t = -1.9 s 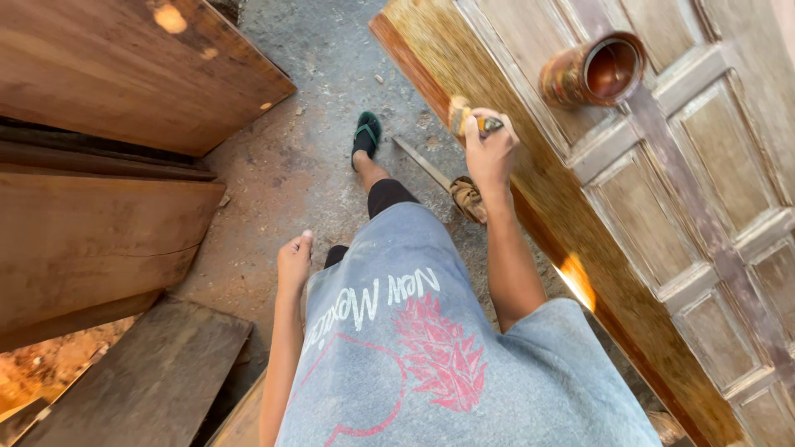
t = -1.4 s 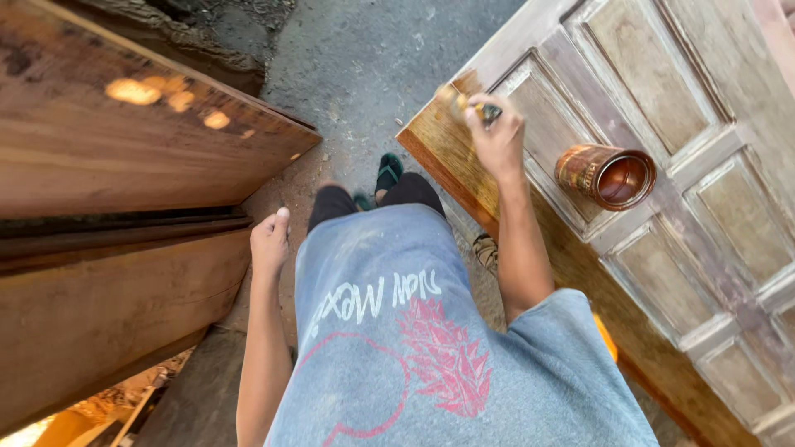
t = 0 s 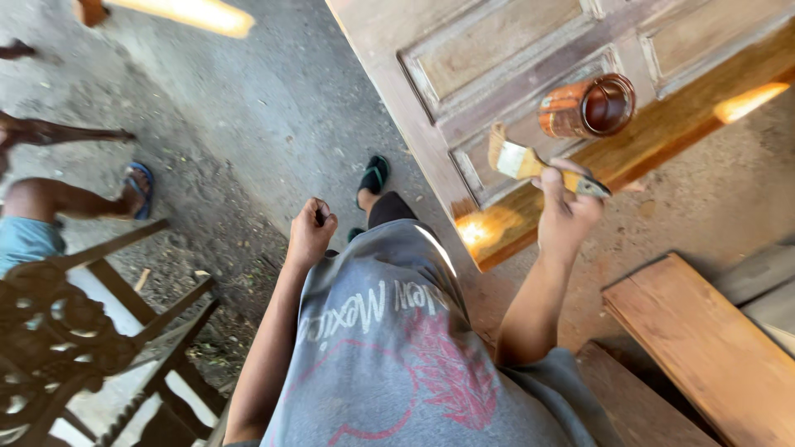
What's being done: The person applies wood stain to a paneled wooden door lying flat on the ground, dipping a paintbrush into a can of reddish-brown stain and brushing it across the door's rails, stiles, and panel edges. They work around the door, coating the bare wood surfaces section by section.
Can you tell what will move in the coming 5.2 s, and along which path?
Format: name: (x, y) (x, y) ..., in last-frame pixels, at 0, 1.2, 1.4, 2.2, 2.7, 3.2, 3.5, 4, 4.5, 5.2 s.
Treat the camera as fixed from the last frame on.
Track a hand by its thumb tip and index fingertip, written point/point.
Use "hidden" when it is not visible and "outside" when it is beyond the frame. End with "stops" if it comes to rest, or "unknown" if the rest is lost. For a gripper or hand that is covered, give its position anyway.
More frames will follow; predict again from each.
yellow-handled paintbrush: (542, 169) (605, 189) (620, 155) (601, 119) (609, 148) (548, 212) (405, 162) (400, 177) (371, 85) (392, 151)
left hand: (333, 217)/(324, 218) (306, 23)/outside (289, 25)/(291, 8) (226, 117)/(222, 109) (276, 61)/(276, 49) (310, 56)/(318, 33) (334, 26)/(349, 3) (326, 27)/(354, 15) (350, 28)/(379, 8) (371, 22)/(396, 20)
right hand: (551, 167)/(555, 159) (618, 190)/(607, 195) (635, 156)/(634, 158) (606, 111)/(605, 120) (632, 142)/(618, 149) (558, 217)/(558, 219) (405, 174)/(413, 172) (394, 185)/(398, 184) (369, 79)/(377, 83) (388, 153)/(396, 153)

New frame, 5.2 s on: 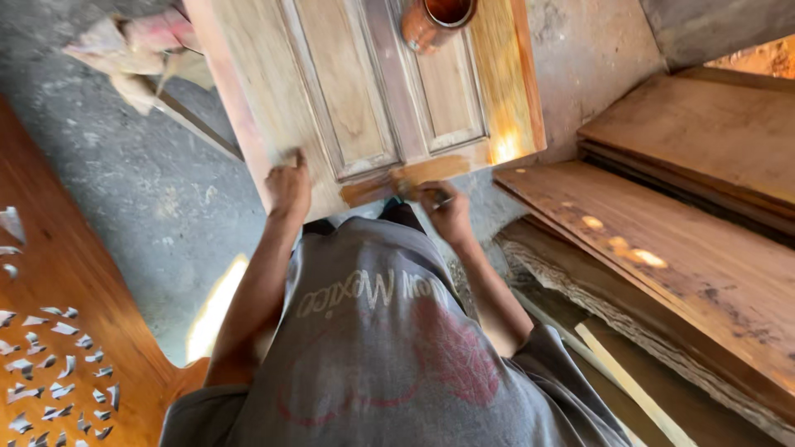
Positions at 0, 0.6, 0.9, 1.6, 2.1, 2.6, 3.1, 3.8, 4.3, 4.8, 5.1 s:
yellow-handled paintbrush: (420, 192) (478, 170) (425, 184) (522, 164) (546, 152) (365, 206) (391, 198) (295, 131) (246, 102) (233, 82) (258, 160)
left hand: (296, 172)/(297, 148) (293, 172)/(292, 148) (291, 172)/(290, 148) (290, 173)/(289, 150) (303, 182)/(298, 155) (305, 195)/(287, 167) (283, 237)/(256, 213) (256, 256)/(231, 241) (303, 314)/(289, 316) (322, 329)/(310, 332) (323, 321)/(311, 324)
right hand: (422, 196)/(423, 189) (476, 165)/(475, 166) (435, 188)/(435, 183) (524, 156)/(519, 160) (547, 146)/(543, 145) (365, 208)/(364, 203) (392, 197)/(390, 192) (300, 134)/(293, 130) (248, 118)/(244, 116) (240, 115)/(234, 109) (270, 174)/(260, 168)

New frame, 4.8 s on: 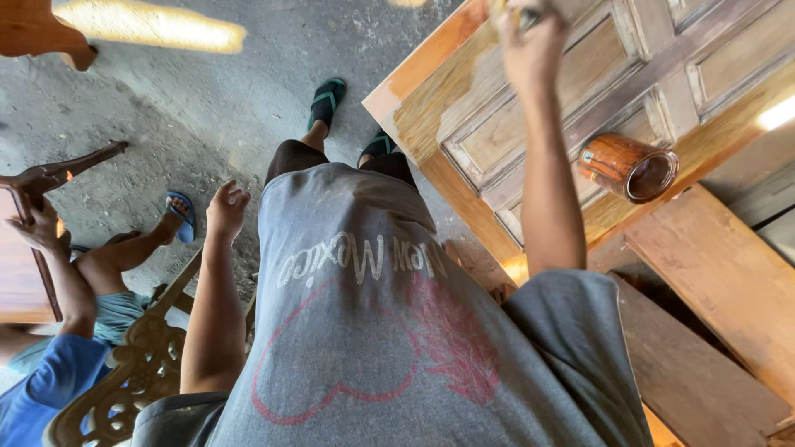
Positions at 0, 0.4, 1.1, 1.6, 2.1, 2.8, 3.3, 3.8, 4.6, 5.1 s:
yellow-handled paintbrush: (515, 12) (434, 69) (402, 111) (435, 145) (447, 114) (552, 35) (534, 15) (523, 13) outside (577, 13)
left hand: (249, 190)/(234, 177) (259, 188)/(243, 174) (263, 181)/(248, 168) (251, 186)/(237, 171) (240, 183)/(227, 167) (240, 169)/(228, 151) (238, 176)/(227, 161) (326, 105)/(333, 109) (349, 114)/(354, 120) (333, 108)/(336, 108)
right hand: (478, 30)/(484, 23) (423, 86)/(426, 73) (412, 126)/(401, 121) (434, 155)/(436, 145) (454, 121)/(456, 117) (539, 26)/(538, 24) (519, 19)/(523, 10) (530, 14)/(531, 3) outside unknown

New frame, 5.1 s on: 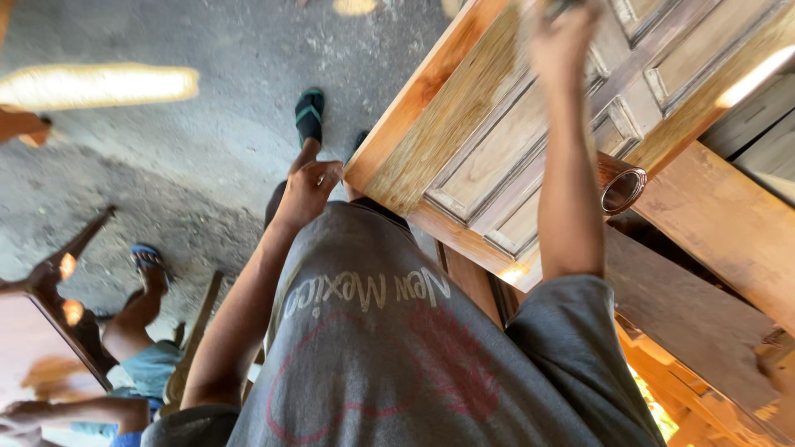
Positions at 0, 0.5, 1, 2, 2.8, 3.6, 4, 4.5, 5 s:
yellow-handled paintbrush: (558, 48) (517, 85) (482, 118) (414, 188) (412, 227) (490, 316) (578, 329) (609, 355) (623, 347)
left hand: (336, 171)/(338, 166) (332, 177)/(331, 168) (331, 174)/(331, 159) (272, 175)/(266, 165) (268, 216)/(258, 205) (353, 228)/(350, 215) (446, 226)/(448, 212) (520, 217)/(527, 197) (535, 163)/(522, 144)

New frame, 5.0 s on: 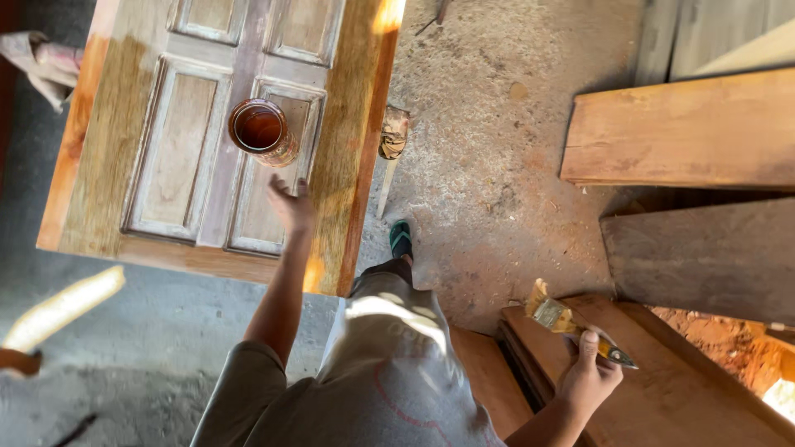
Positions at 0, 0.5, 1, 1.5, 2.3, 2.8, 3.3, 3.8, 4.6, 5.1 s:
yellow-handled paintbrush: (578, 330) (584, 190) (468, 108) (410, 84) outside outside outside outside outside outside
open can of reddish-brown wood stain: (262, 132) (262, 132) (262, 132) (262, 132) (275, 128) (295, 24) outside stops
left hand: (308, 179)/(276, 169) (389, 201)/(371, 172) (370, 237)/(353, 227) (367, 235)/(335, 239) (313, 139)/(260, 154) (336, 48)/(281, 68) (337, 4)/(283, 10) (370, 158)/(379, 169) (452, 234)/(460, 240) (410, 206)/(422, 215)
right hand: (592, 334)/(590, 328) (594, 190)/(594, 186) (475, 104)/(469, 101) (416, 75)/(409, 73) outside outside outside outside outside outside

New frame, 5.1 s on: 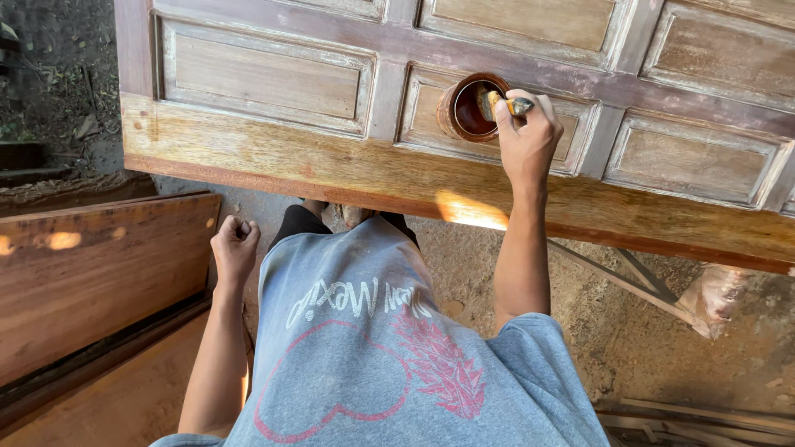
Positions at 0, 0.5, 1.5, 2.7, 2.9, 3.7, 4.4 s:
yellow-handled paintbrush: (503, 104) (504, 103) (546, 131) (263, 104) (316, 97) (293, 96) (248, 89)
left hand: (254, 222)/(243, 236) (252, 220)/(243, 235) (228, 179)/(218, 192) (149, 126)/(161, 125) (152, 129)/(162, 126) (223, 82)/(228, 51) (113, 125)/(104, 140)
right hand: (501, 103)/(511, 96) (503, 101)/(511, 95) (562, 118)/(558, 123) (269, 102)/(276, 94) (309, 91)/(315, 85) (291, 91)/(298, 84) (242, 83)/(245, 73)

